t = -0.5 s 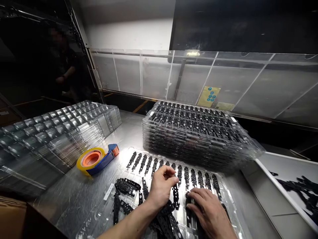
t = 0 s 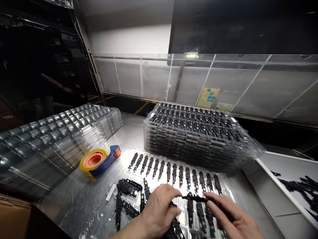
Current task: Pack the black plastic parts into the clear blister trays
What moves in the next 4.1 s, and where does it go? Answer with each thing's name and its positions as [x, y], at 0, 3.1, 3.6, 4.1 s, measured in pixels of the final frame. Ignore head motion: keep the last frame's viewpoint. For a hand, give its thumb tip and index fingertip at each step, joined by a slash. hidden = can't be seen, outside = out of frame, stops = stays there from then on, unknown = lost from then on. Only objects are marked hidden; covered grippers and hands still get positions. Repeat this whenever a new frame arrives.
black plastic part: [195, 198] outside outside hidden
left hand: [183, 213]/[184, 199] [179, 227]/[186, 227] outside [166, 211]/[171, 203]

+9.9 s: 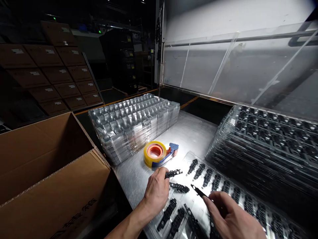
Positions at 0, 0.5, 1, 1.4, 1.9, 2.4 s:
black plastic part: [173, 173] [173, 176] [180, 177] [180, 177] [180, 180] [172, 178]
black plastic part: hidden hidden [210, 195] [192, 195] [182, 187] [179, 189]
black plastic part: [179, 188] [179, 188] [183, 181] [181, 186] hidden hidden
left hand: [164, 179]/[170, 175] [165, 181]/[169, 179] [174, 184]/[175, 183] [174, 183]/[175, 182] [171, 184]/[173, 184] [166, 184]/[166, 182]

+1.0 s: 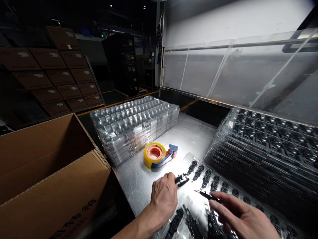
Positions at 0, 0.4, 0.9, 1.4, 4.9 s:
black plastic part: [179, 178] [179, 178] [179, 181] [171, 179] hidden
black plastic part: [208, 196] [191, 195] [181, 188] [178, 190] hidden
left hand: [173, 185]/[174, 184] [173, 184]/[174, 182] [170, 185]/[172, 185] [165, 185]/[166, 183] [198, 200]/[209, 206]
right hand: [211, 201]/[210, 197] [197, 181]/[198, 193] [191, 182]/[189, 178] [182, 187]/[186, 191] outside/[203, 232]

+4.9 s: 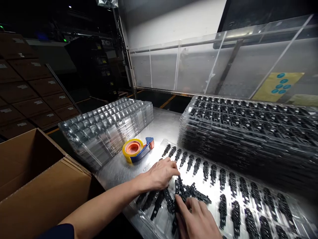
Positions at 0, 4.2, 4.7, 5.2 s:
left hand: [171, 176]/[179, 178] [167, 223]/[170, 217] [162, 210]/[166, 206] [167, 183]/[170, 189]

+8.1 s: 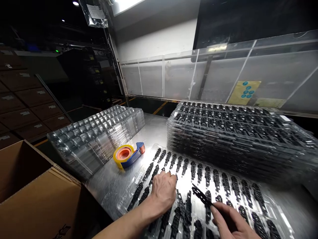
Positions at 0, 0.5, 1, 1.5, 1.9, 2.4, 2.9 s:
black plastic part: hidden hidden [200, 193] [184, 190] [181, 188] stops
black plastic part: [175, 178] [171, 184] [176, 179] [173, 185] stops
black plastic part: [182, 207] [182, 207] [182, 207] [174, 197] [167, 189] [182, 188] [191, 188]
left hand: [173, 184]/[174, 186] [177, 188]/[180, 179] [176, 197]/[174, 198] [173, 198]/[170, 198] [156, 192]/[157, 195] [177, 187]/[179, 193] [186, 197]/[184, 200]

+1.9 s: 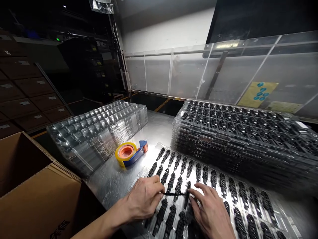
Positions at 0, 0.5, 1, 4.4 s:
black plastic part: [174, 194] [189, 193] [198, 193] [209, 213]
left hand: [161, 195]/[162, 198] [183, 190]/[183, 197] [191, 202]/[189, 205] outside
right hand: [192, 194]/[189, 190] [196, 214]/[187, 207] [218, 209]/[215, 205] [225, 228]/[218, 212]

